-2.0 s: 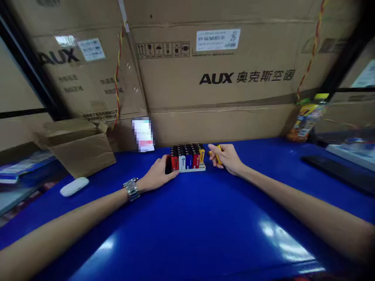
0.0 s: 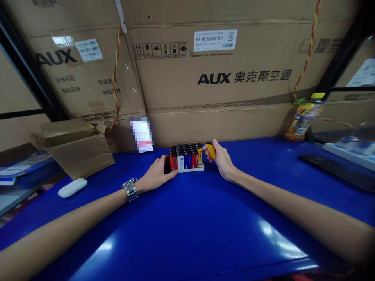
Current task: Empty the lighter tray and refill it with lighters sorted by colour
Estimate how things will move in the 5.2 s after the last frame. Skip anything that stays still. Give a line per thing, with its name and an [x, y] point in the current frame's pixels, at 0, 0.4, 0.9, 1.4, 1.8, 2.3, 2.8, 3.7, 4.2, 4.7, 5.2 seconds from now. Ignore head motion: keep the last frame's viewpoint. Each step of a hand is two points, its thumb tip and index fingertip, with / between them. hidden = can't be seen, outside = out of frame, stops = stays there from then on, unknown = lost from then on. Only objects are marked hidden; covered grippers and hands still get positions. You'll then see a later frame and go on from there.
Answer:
yellow lighter: [212, 151] [206, 157] [201, 159] stops
yellow lighter: hidden hidden hidden [212, 153] [213, 147] [213, 153] [218, 149] [216, 154] [215, 154] [216, 148] [211, 162]
right hand: [213, 138]/[204, 149] [203, 149]/[206, 152] [200, 155]/[206, 159] [216, 151]/[213, 147] [212, 148]/[213, 147] [214, 152]/[213, 154] [214, 147]/[216, 148] [213, 143]/[212, 152] [212, 143]/[211, 150] [207, 147]/[207, 150] [204, 151]/[206, 152]

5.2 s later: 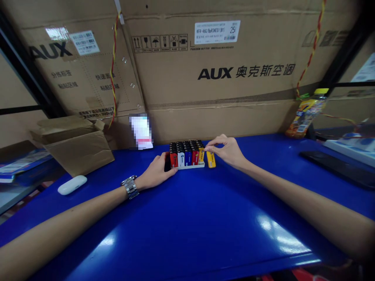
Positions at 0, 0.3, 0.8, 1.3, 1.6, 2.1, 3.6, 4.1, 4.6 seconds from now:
white grid lighter tray: [190, 167] [190, 167] [189, 167] [188, 167] [190, 167] [191, 166] [202, 156] [201, 146] [201, 147]
yellow lighter: [211, 158] [206, 155] [201, 157] [203, 157] [205, 157] [206, 156] hidden hidden hidden
bunch of assorted coloured lighters: [186, 153] [186, 153] [186, 153] [186, 153] [191, 154] [192, 157] [191, 155] [197, 164] [198, 164]
left hand: [178, 168]/[173, 156] [177, 168]/[173, 155] [177, 168]/[174, 158] [162, 141]/[163, 140] [176, 135]/[186, 141] [211, 145]/[208, 129] [192, 140]/[194, 144] unknown
right hand: [204, 147]/[207, 149] [205, 144]/[207, 145] [200, 152]/[202, 152] [210, 135]/[206, 134] [203, 135]/[194, 139] [214, 134]/[207, 138] [200, 168]/[199, 134] [196, 159]/[194, 135] [197, 157]/[192, 140]

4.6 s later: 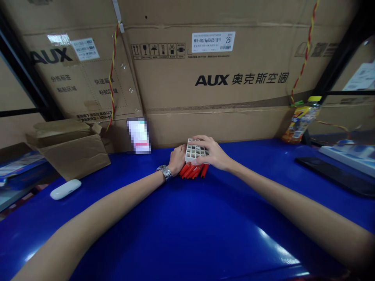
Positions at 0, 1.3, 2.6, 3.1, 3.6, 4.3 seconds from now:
white grid lighter tray: [196, 152] [208, 141] [164, 170] [174, 168] stops
bunch of assorted coloured lighters: [193, 169] [203, 173] [205, 171] [207, 170] [205, 168] [205, 168]
right hand: [191, 162]/[187, 145] [203, 142]/[201, 129] [193, 174]/[183, 165] [193, 171]/[193, 163] [191, 160]/[190, 159] [186, 161]/[187, 160]

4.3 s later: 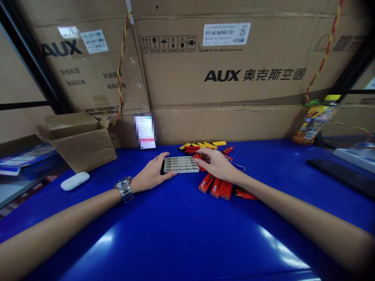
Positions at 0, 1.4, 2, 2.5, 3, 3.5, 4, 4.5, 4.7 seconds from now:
red lighter: [198, 158] hidden [196, 156] [169, 151] [171, 153] [174, 151] [168, 149] stops
red lighter: [206, 183] [206, 183] [206, 183] [208, 183] [207, 183] [201, 162] [199, 163] [173, 152] [169, 155]
left hand: [176, 172]/[171, 153] [176, 168]/[172, 153] [192, 151]/[188, 157] [168, 149]/[168, 149] [169, 150]/[169, 153] [174, 153]/[174, 149] [202, 171]/[200, 162] [182, 150]/[179, 159] [181, 149]/[173, 166]
right hand: [195, 158]/[195, 157] [200, 146]/[204, 159] [202, 150]/[187, 143] [205, 182]/[200, 183] [208, 186]/[204, 184] [199, 163]/[196, 163] [198, 168]/[196, 163] [197, 174]/[191, 170] [196, 173]/[191, 169]

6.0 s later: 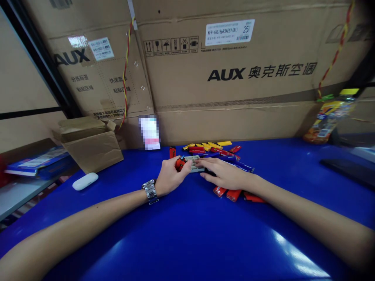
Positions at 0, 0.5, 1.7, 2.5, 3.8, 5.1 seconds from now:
red lighter: [180, 163] [178, 147] [179, 150] stops
red lighter: [220, 191] [220, 191] [229, 182] hidden [175, 156] [174, 154]
left hand: [191, 161]/[181, 170] [180, 142]/[179, 146] [230, 190]/[219, 181] [180, 146]/[176, 163] [184, 155]/[177, 164] [169, 154]/[168, 157]
right hand: [201, 176]/[194, 169] [202, 175]/[195, 169] [209, 158]/[200, 161] [205, 170]/[197, 167] [204, 173]/[196, 168] [204, 172]/[196, 168]

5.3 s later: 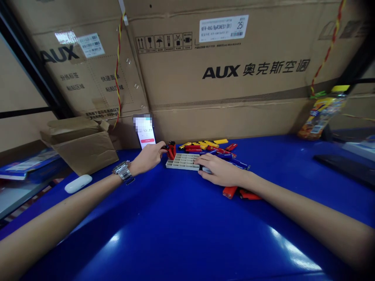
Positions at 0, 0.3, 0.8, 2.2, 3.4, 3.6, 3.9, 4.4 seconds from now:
white grid lighter tray: [183, 162] [183, 163] [184, 163] [192, 163] [191, 163] [192, 163] [192, 163] [187, 164]
red lighter: [230, 191] [230, 191] [230, 191] [181, 154] [179, 163] [179, 163] [180, 163] [174, 157]
left hand: [165, 151]/[165, 154] [169, 151]/[167, 153] [219, 191]/[207, 187] [187, 156]/[184, 164] [189, 165]/[180, 173] [188, 166]/[180, 172] [191, 163]/[181, 171] [183, 146]/[179, 147]
right hand: [199, 171]/[193, 166] [199, 172]/[193, 167] [202, 159]/[194, 164] [199, 172]/[192, 164] stops

